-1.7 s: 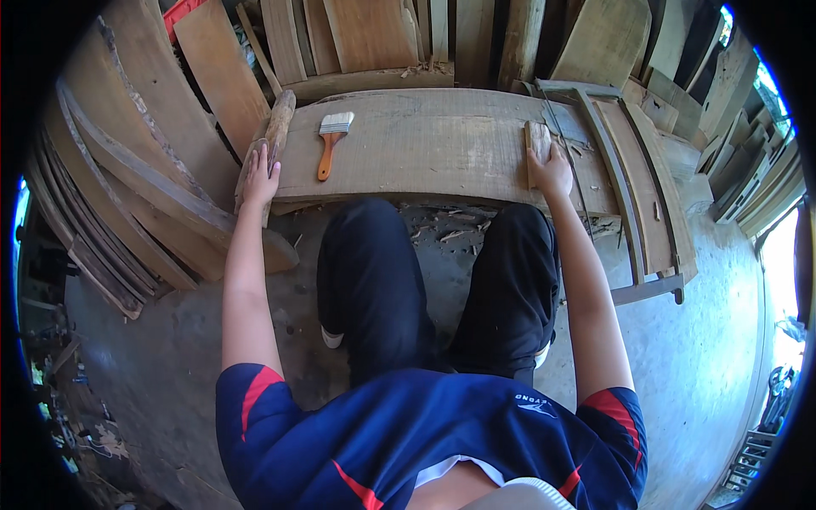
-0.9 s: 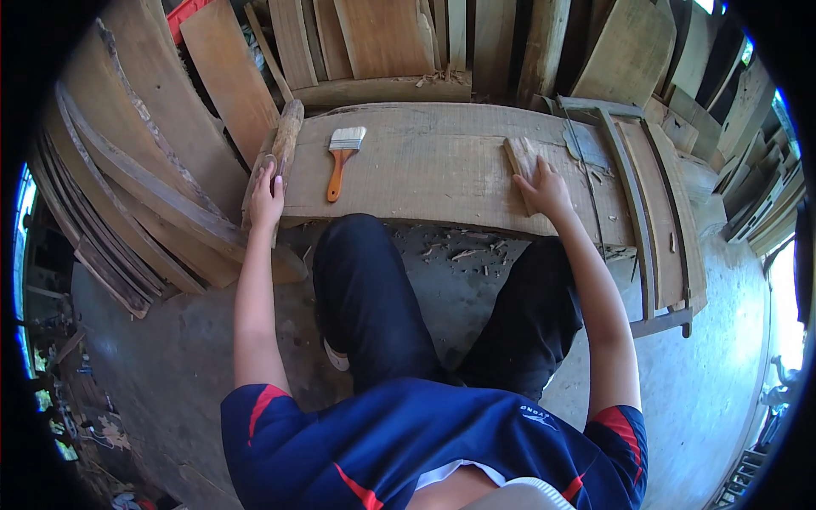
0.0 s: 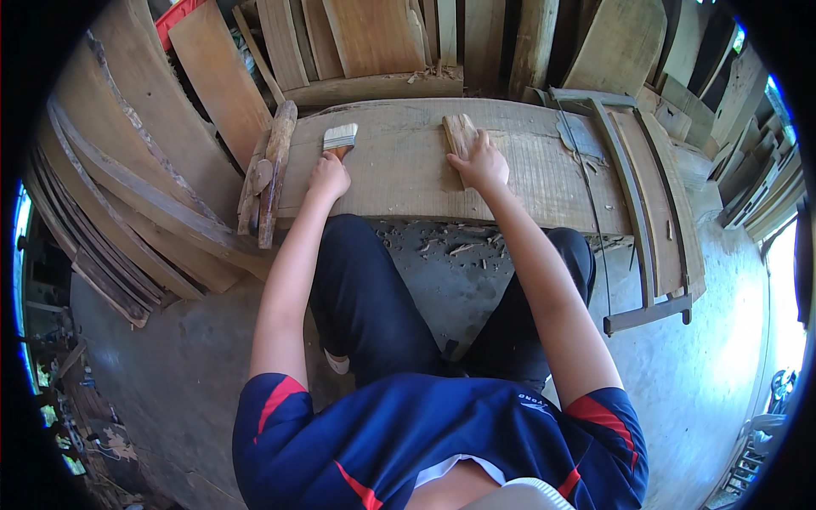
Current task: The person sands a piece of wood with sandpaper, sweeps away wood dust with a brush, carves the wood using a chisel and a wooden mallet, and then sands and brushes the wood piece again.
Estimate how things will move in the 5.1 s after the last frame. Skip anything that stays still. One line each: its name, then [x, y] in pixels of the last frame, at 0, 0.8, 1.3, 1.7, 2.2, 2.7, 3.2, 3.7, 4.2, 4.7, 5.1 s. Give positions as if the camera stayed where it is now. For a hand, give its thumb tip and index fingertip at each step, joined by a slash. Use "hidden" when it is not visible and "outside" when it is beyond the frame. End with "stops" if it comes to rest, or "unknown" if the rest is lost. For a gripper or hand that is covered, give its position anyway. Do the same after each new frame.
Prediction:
short pale wood block: [462, 145] [459, 154] [464, 159] [467, 161] [466, 187] [475, 177] [478, 176] [472, 176] [479, 174] [492, 184] [499, 178]
orange-handled brush: [337, 149] [409, 95] [318, 154] stops
left hand: [345, 167]/[324, 153] [400, 113]/[395, 113] [320, 173]/[312, 164] [399, 182]/[390, 158] [446, 206]/[452, 165] [473, 215]/[445, 168] [448, 209]/[479, 208] [416, 204]/[470, 205] [415, 205]/[466, 209] [437, 218]/[479, 224] [481, 246]/[464, 192]
right hand: [452, 158]/[478, 136] [454, 189]/[478, 148] [467, 199]/[499, 164] [500, 190]/[497, 156] [488, 209]/[491, 171] [509, 146]/[488, 140] [518, 143]/[481, 130] [504, 164]/[488, 123] [470, 215]/[521, 129] [540, 155]/[500, 119] [540, 154]/[491, 131]

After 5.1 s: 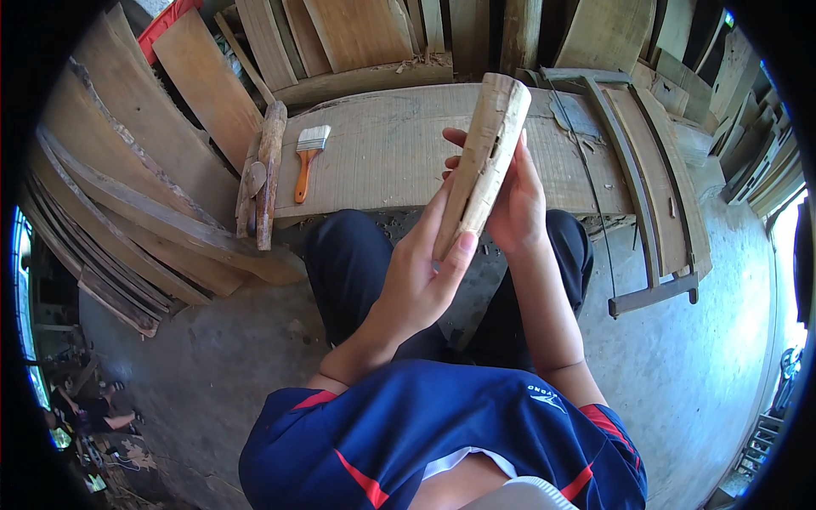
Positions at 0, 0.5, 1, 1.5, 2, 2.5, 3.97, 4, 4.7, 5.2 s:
short pale wood block: [485, 163] [490, 171] [467, 177] [474, 200] [469, 199] [494, 197] [478, 190] [476, 191] [484, 150] [479, 137]
round sandpaper disc: [254, 178] [254, 178] [254, 178] [246, 186] hidden hidden [309, 166] stops
chisel with dark wooden handle: [252, 210] [252, 210] [252, 210] [252, 210] [252, 210] [252, 210] [257, 202] [256, 200] [251, 190] [330, 145]
left hand: [470, 235]/[450, 180] [476, 242]/[456, 184] [464, 228]/[453, 201] [275, 172]/[263, 175] [215, 202]/[210, 205] [231, 198]/[235, 197] [262, 203]/[253, 198] [261, 204]/[252, 199] [254, 187]/[262, 172] [323, 140]/[317, 132]
right hand: [527, 136]/[474, 116] [494, 169]/[481, 124] [453, 204]/[456, 188] [467, 210]/[474, 195] [469, 209]/[468, 199] [495, 203]/[489, 204] [489, 207]/[483, 195] [490, 207]/[484, 195] [490, 125]/[501, 124] [491, 105]/[484, 99]

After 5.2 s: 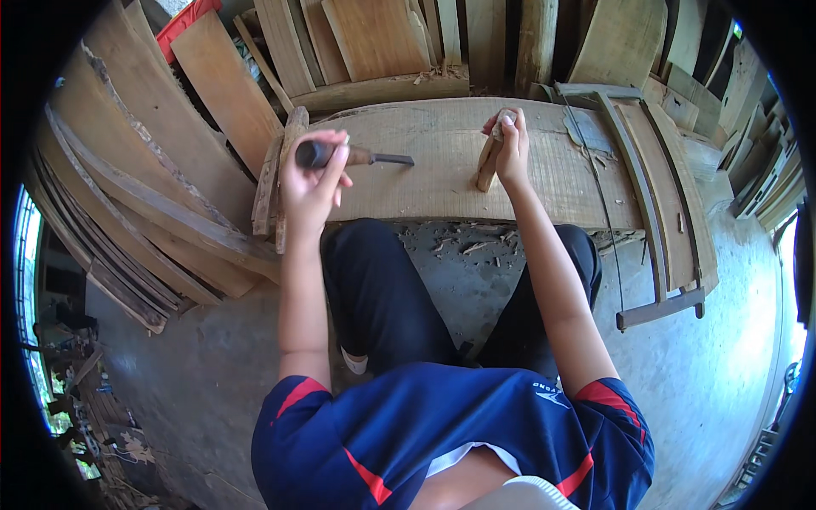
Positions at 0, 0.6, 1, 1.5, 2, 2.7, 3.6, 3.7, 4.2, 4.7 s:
chisel with dark wooden handle: [353, 156] [435, 124] [447, 129] [434, 121] [436, 131] [432, 119] [428, 103] [440, 99] [463, 100] [466, 111]
left hand: [344, 150]/[338, 142] [428, 78]/[417, 87] [439, 99]/[426, 104] [423, 103]/[406, 106] [412, 114]/[402, 105] [415, 77]/[399, 90] [433, 71]/[407, 69] [446, 69]/[423, 65] [473, 74]/[458, 66] [476, 91]/[460, 86]
right hand: [506, 120]/[499, 113] [504, 119]/[498, 128] [503, 120]/[499, 132] [506, 122]/[503, 132] stops

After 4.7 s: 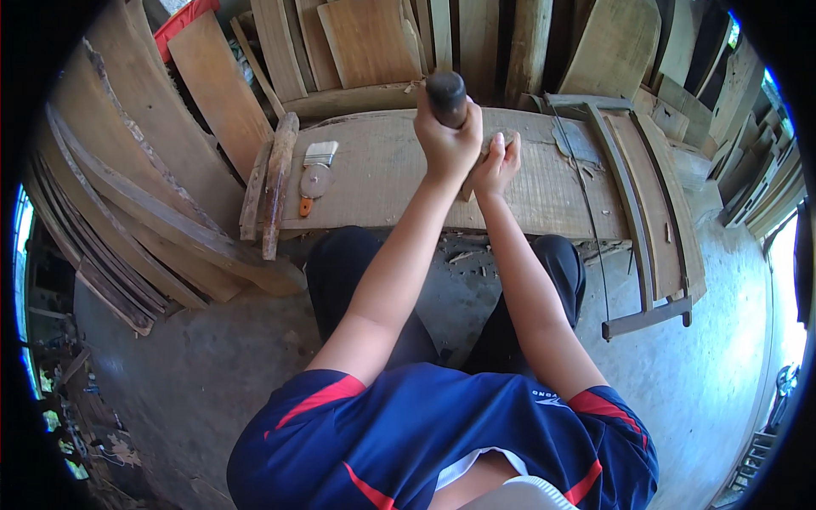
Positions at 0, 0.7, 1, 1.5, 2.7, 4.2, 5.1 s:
chisel with dark wooden handle: [453, 122] [422, 120] [438, 118] [472, 110] [447, 98] [429, 97] [426, 113]
left hand: [466, 103]/[451, 98] [424, 81]/[412, 90] [448, 85]/[436, 87] [490, 95]/[477, 92] [464, 86]/[453, 82] [433, 69]/[421, 69] [431, 77]/[420, 84]

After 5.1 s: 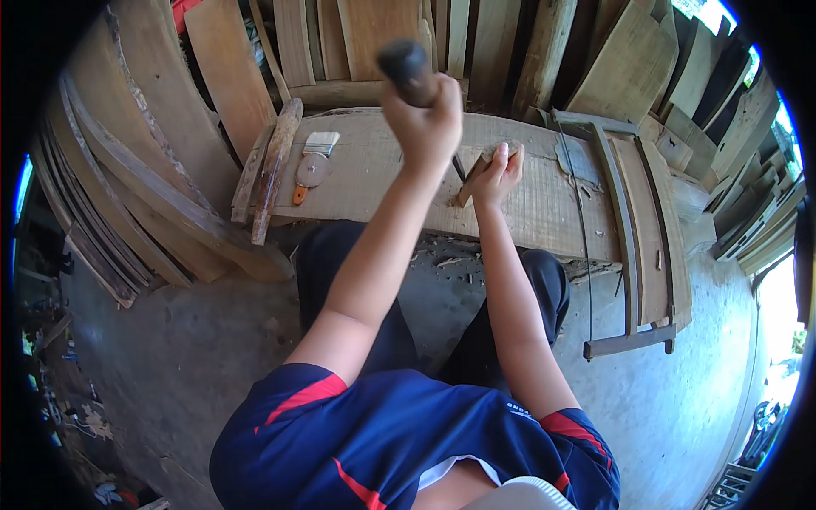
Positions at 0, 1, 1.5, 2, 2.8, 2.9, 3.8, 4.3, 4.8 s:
chisel with dark wooden handle: [432, 112] [438, 104] [443, 112] [437, 106] [442, 111] [440, 112] [441, 96] [436, 102] [450, 90]
left hand: [442, 76]/[430, 82] [461, 73]/[450, 80] [455, 82]/[447, 87] [455, 74]/[445, 85] [461, 90]/[451, 96] [455, 87]/[447, 95] [456, 77]/[445, 80] [450, 77]/[437, 75] [471, 74]/[462, 77]

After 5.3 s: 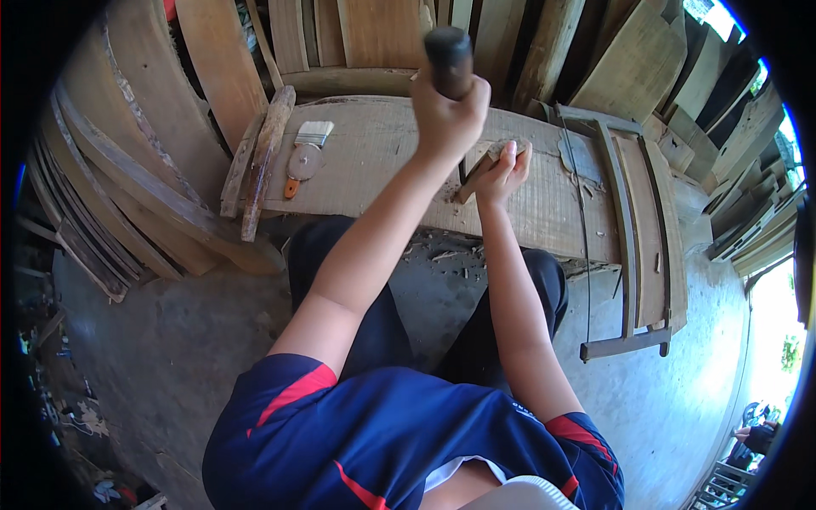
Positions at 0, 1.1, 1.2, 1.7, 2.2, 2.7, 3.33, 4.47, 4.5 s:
chisel with dark wooden handle: [455, 102] [476, 123] [466, 105] [450, 103] [468, 132] [471, 106] [459, 112] [502, 142] [501, 132]
left hand: [475, 77]/[466, 80] [493, 100]/[483, 102] [488, 86]/[480, 92] [473, 85]/[463, 92] [485, 110]/[477, 114] [490, 86]/[482, 96] [479, 95]/[470, 102] [514, 128]/[512, 124] [505, 121]/[502, 118]

